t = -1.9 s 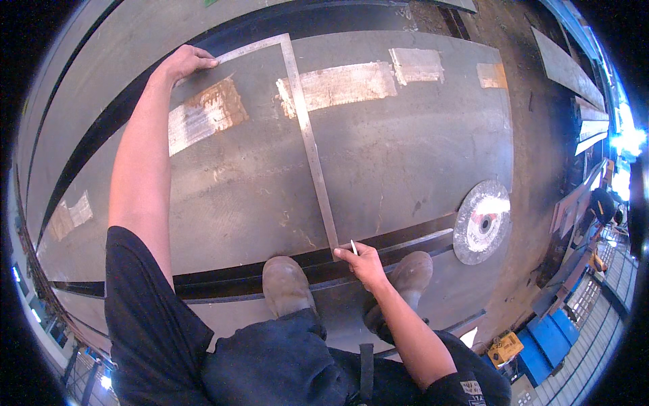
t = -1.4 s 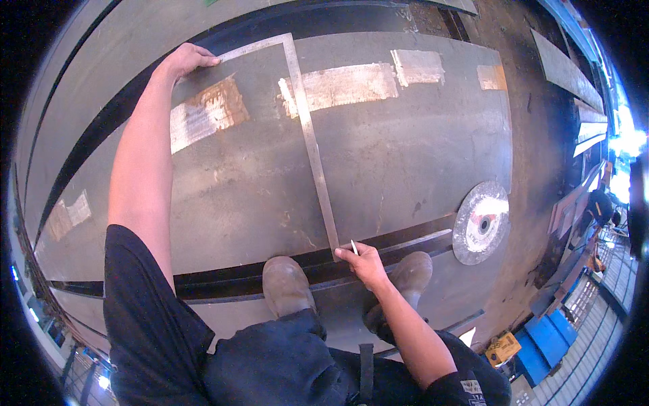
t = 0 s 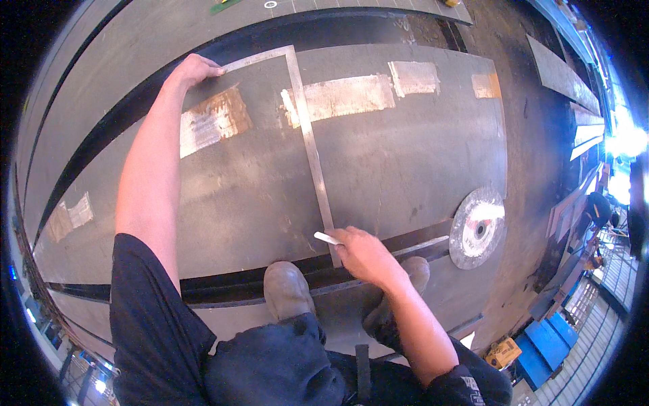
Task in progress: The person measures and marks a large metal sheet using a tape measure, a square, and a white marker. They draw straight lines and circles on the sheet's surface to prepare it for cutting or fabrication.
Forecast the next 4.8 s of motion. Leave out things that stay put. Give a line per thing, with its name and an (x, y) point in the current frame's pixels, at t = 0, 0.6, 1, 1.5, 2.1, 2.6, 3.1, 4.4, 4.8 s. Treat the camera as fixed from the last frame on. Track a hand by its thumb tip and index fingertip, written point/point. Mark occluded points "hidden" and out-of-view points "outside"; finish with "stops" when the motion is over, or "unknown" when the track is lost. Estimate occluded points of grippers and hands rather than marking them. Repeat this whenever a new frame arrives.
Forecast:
steel L-shaped square: (308, 137) (308, 134) (308, 134) (307, 128) (305, 134) (243, 129) (169, 204) (163, 204) (163, 204)
white chalk marker stick: (328, 239) (311, 64) (301, 63) (310, 119) (338, 246) (381, 247) (449, 227) (522, 255) (488, 195)
left hand: (222, 74)/(220, 70) (220, 76)/(218, 71) (220, 76)/(218, 71) (220, 75)/(218, 70) (217, 71)/(215, 68) (149, 84)/(148, 90) (105, 236)/(107, 241) (233, 204)/(233, 193) (170, 212)/(167, 204)
right hand: (336, 245)/(333, 234) (318, 76)/(329, 75) (303, 73)/(315, 70) (312, 129)/(321, 123) (341, 265)/(349, 258) (396, 252)/(403, 252) (463, 231)/(466, 230) (524, 269)/(527, 259) (494, 207)/(496, 197)

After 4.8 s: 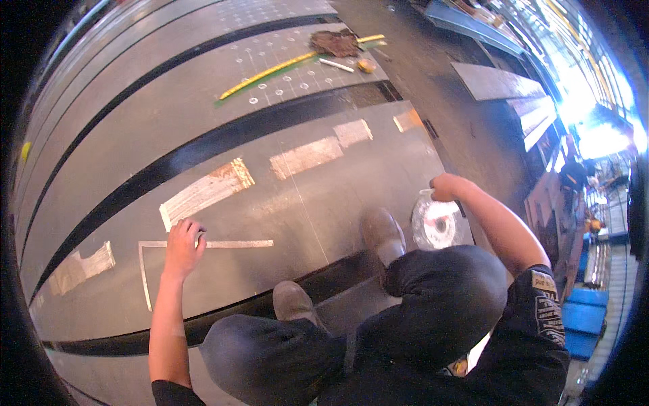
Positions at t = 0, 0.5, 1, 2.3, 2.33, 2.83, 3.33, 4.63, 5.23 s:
white chalk marker stick: (427, 191) (369, 172) (361, 155) (354, 160) (354, 159) (345, 158) (366, 133) (428, 317) hidden
yellow measuring tape strip: (294, 61) (294, 61) (294, 61) (303, 59) (304, 58) (225, 60) (154, 59) (271, 3) (341, 29)
left hand: (200, 239)/(199, 232) (201, 214)/(199, 208) (245, 142)/(238, 138) (236, 96)/(229, 91) (233, 94)/(227, 90) (89, 106)/(87, 97) (79, 152)/(74, 154) (187, 49)/(182, 49) (281, 75)/(276, 76)
right hand: (433, 196)/(435, 191) (378, 175)/(376, 170) (362, 156)/(360, 134) (364, 168)/(364, 142) (364, 168)/(364, 142) (358, 165)/(358, 142) (361, 156)/(362, 145) (418, 317)/(424, 323) (423, 316)/(431, 321)

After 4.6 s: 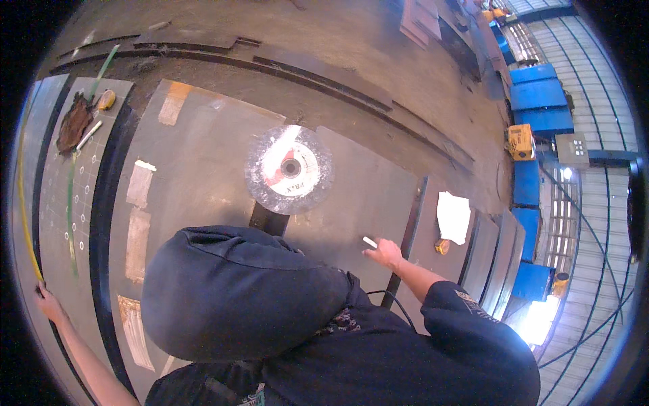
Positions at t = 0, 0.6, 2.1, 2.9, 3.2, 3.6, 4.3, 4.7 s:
white chalk marker stick: (371, 243) hidden (451, 215) (423, 196) (408, 186) (389, 174) hidden hidden
yellow measuring tape strip: hidden (61, 122) (64, 70) (80, 64) (67, 89) (57, 82) (84, 61) (95, 126)
stack of paper drawings: (453, 217) (453, 217) (460, 197) (385, 191) (381, 196) (382, 199) (396, 197) (396, 197)
left hand: (37, 283)/(36, 283) (71, 219)/(72, 219) (44, 167)/(41, 169) (41, 233)/(38, 234) (48, 252)/(45, 253) (39, 252)/(36, 253) (55, 219)/(50, 216) (73, 218)/(69, 219)
right hand: (360, 253)/(372, 248) (361, 253)/(376, 246) (452, 220)/(455, 213) (356, 201)/(367, 193) (380, 189)/(386, 168) (391, 187)/(394, 173) (329, 215)/(329, 201) (298, 207)/(296, 196)

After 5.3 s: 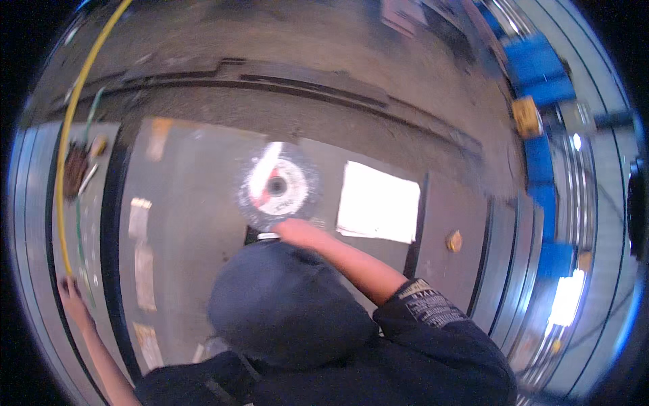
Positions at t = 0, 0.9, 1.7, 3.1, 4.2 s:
white chalk marker stick: (268, 235) (256, 239) (248, 244) (242, 247) (262, 203)
yellow measuring tape strip: (64, 137) (80, 115) (82, 118) (85, 117) (155, 251)
left hand: (69, 276)/(70, 275) (61, 270)/(62, 275) (61, 272)/(63, 277) (61, 270)/(61, 274) (160, 336)/(157, 334)
right hand: (279, 247)/(279, 238) (270, 265)/(269, 247) (269, 265)/(261, 248) (267, 264)/(255, 250) (267, 215)/(266, 194)

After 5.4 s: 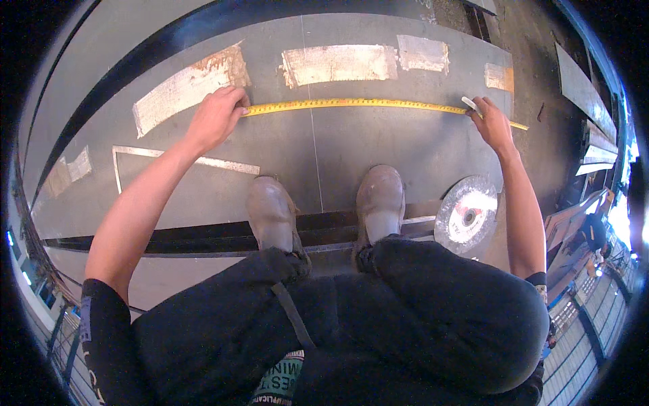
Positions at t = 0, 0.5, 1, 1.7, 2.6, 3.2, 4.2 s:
white chalk marker stick: (471, 105) (482, 105) (483, 103) (484, 104) (386, 114) (342, 138) (360, 163)
yellow measuring tape strip: (375, 103) (377, 102) (378, 103) (378, 102) (395, 102) stops
left hand: (242, 110)/(240, 104) (256, 115)/(252, 105) (255, 112)/(250, 106) (256, 113)/(250, 103) (253, 113)/(249, 107) stops
right hand: (471, 112)/(473, 101) (481, 112)/(485, 101) (480, 110)/(485, 100) (480, 110)/(485, 99) (397, 125)/(399, 116) (339, 124)/(350, 127) (353, 146)/(364, 147)

